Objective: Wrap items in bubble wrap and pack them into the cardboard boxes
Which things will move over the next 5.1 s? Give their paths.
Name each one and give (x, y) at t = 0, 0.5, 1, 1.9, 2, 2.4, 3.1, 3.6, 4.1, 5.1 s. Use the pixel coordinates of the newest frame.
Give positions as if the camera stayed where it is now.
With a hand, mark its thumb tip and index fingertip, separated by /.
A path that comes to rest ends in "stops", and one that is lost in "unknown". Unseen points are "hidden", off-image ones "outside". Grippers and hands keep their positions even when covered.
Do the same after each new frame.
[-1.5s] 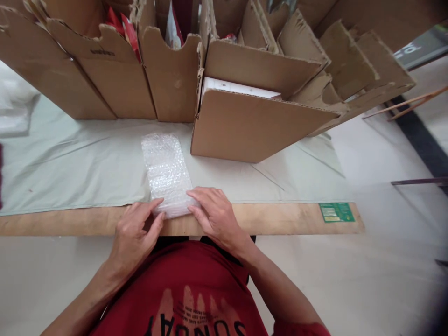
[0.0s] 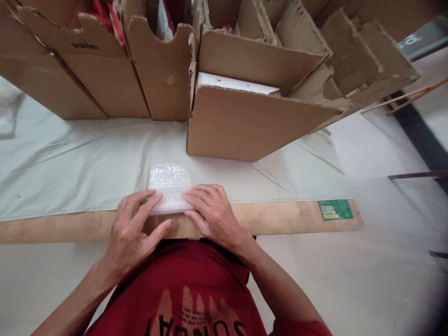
bubble wrap strip: (171, 191) (170, 189) (175, 209) (372, 61) (365, 67) (299, 94) (357, 92) stops
open cardboard box with white carton: (249, 109) (249, 109) (249, 109) (249, 109) (249, 109) (249, 109) (249, 109) (254, 132) outside (256, 151)
left hand: (163, 213)/(162, 196) (156, 194)/(149, 181) (172, 208)/(159, 188) (190, 168)/(188, 160) (189, 168)/(187, 162) (192, 169)/(192, 166) (186, 155)/(162, 107) (208, 175)/(196, 153) (288, 159)/(260, 100) (213, 178)/(201, 154)
right hand: (185, 211)/(179, 200) (184, 199)/(180, 189) (193, 219)/(187, 206) (375, 59)/(370, 64) (375, 62)/(368, 63) (285, 100)/(288, 99) (315, 150)/(324, 125) (309, 158)/(303, 146) outside (296, 185)/(296, 172)

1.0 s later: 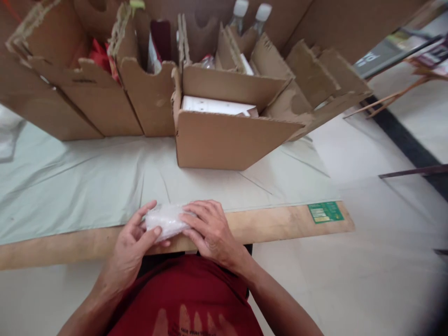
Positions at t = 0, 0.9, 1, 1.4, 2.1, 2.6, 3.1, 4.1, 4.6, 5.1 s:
bubble wrap strip: (167, 220) (312, 89) (310, 92) (268, 112) (303, 113) (303, 113) (303, 113) (303, 113) (303, 113) hidden
open cardboard box with white carton: (227, 126) (227, 126) (227, 126) (227, 126) (227, 126) (231, 145) (386, 93) (236, 161) (229, 163) (314, 161)
left hand: (162, 220)/(151, 201) (180, 179)/(179, 172) (179, 180)/(178, 174) (182, 181)/(183, 178) (175, 168)/(150, 127) (195, 186)/(185, 165) (251, 170)/(228, 122) (201, 188)/(189, 166) (195, 190)/(185, 177) (206, 199)/(205, 180)
right hand: (184, 230)/(178, 217) (320, 85)/(318, 88) (321, 86)/(318, 86) (260, 115)/(262, 115) (288, 158)/(294, 135) (281, 166)/(277, 155) (400, 152)/(405, 130) (275, 190)/(276, 178) (270, 205)/(263, 171) (309, 190)/(341, 180)

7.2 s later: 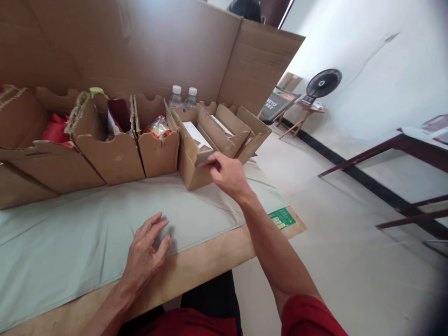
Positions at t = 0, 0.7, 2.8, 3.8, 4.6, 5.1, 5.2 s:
open cardboard box with white carton: (197, 151) (228, 191) (160, 169) stops
short bubble wrap piece: hidden hidden hidden hidden (161, 252) (163, 236) (169, 235)
left hand: (166, 234)/(169, 223) (193, 215)/(184, 191) outside unknown
right hand: (210, 166)/(203, 164) (246, 220)/(247, 208) (191, 225)/(188, 217) (178, 233)/(174, 223) (184, 233)/(182, 230) (195, 221)/(196, 224) (194, 219)/(196, 222)

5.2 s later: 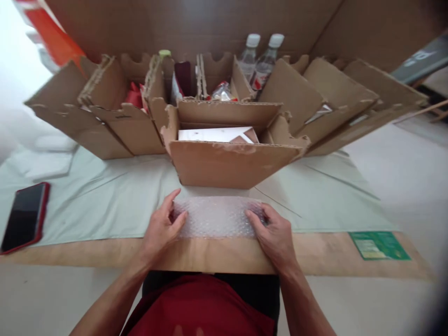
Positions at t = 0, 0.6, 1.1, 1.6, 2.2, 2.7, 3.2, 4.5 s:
short bubble wrap piece: (217, 217) (176, 236) outside hidden hidden hidden hidden hidden
bubble wrap strip: (55, 144) (55, 144) (55, 144) (61, 142) (8, 141) (183, 227) (192, 222) (207, 213)
left hand: (182, 211)/(176, 190) (183, 228)/(183, 213) outside (66, 145)/(52, 140) outside (152, 255)/(155, 264) (193, 253)/(194, 196) (184, 182)/(175, 168)
right hand: (247, 209)/(247, 212) (184, 238)/(174, 222) (201, 220)/(197, 216) (202, 215)/(197, 214) (199, 218)/(196, 217) (205, 227)/(191, 211) (227, 258)/(214, 275) (253, 178)/(257, 165)

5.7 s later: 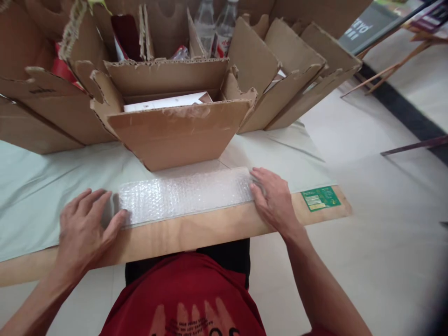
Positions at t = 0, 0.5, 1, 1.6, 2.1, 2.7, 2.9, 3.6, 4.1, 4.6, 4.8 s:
bubble wrap strip: (186, 194) (162, 215) (137, 224) (123, 197) (124, 198) (126, 202) (123, 200) (123, 196) (120, 214) (166, 224) (188, 204)
left hand: (122, 211)/(117, 196) (84, 186)/(83, 177) (104, 193)/(112, 176) (127, 224)/(103, 200) (128, 245)/(126, 229) (124, 240)/(121, 226) (117, 223)/(114, 208) (106, 204)/(101, 192) (120, 225)/(130, 208) (168, 234)/(173, 227) (162, 209)/(171, 202)
right hand: (249, 184)/(244, 172) (217, 229)/(208, 206) (157, 284)/(150, 273) (157, 231)/(152, 209) (153, 228)/(147, 228) (146, 225)/(141, 222) (145, 221)/(139, 209) (138, 212)/(128, 202) (136, 222)/(130, 214) (170, 228)/(168, 217) (201, 194)/(197, 176)

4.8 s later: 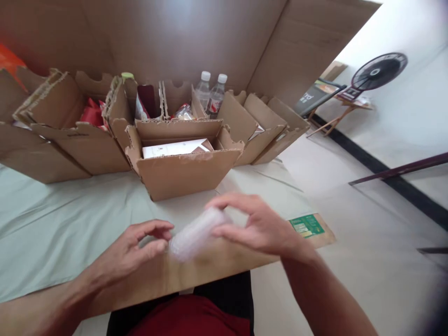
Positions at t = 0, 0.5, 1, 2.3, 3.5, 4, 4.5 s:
open cardboard box with white carton: (183, 162) (183, 162) (183, 162) (149, 185) (220, 189) (248, 166) (223, 141)
bubble wrap strip: (198, 233) (226, 137) (276, 194) (276, 194) (276, 194) (276, 194) hidden
left hand: (168, 240)/(174, 232) (159, 213)/(163, 213) (158, 215)/(159, 212) (137, 219)/(118, 198) (192, 219)/(170, 192) (212, 223)/(216, 195) (209, 222)/(217, 204)
right hand: (209, 224)/(204, 208) (226, 132)/(231, 126) (231, 132)/(227, 136) (229, 218)/(243, 178) (255, 240)/(275, 188) (238, 209)/(282, 189) (220, 176)/(236, 159)

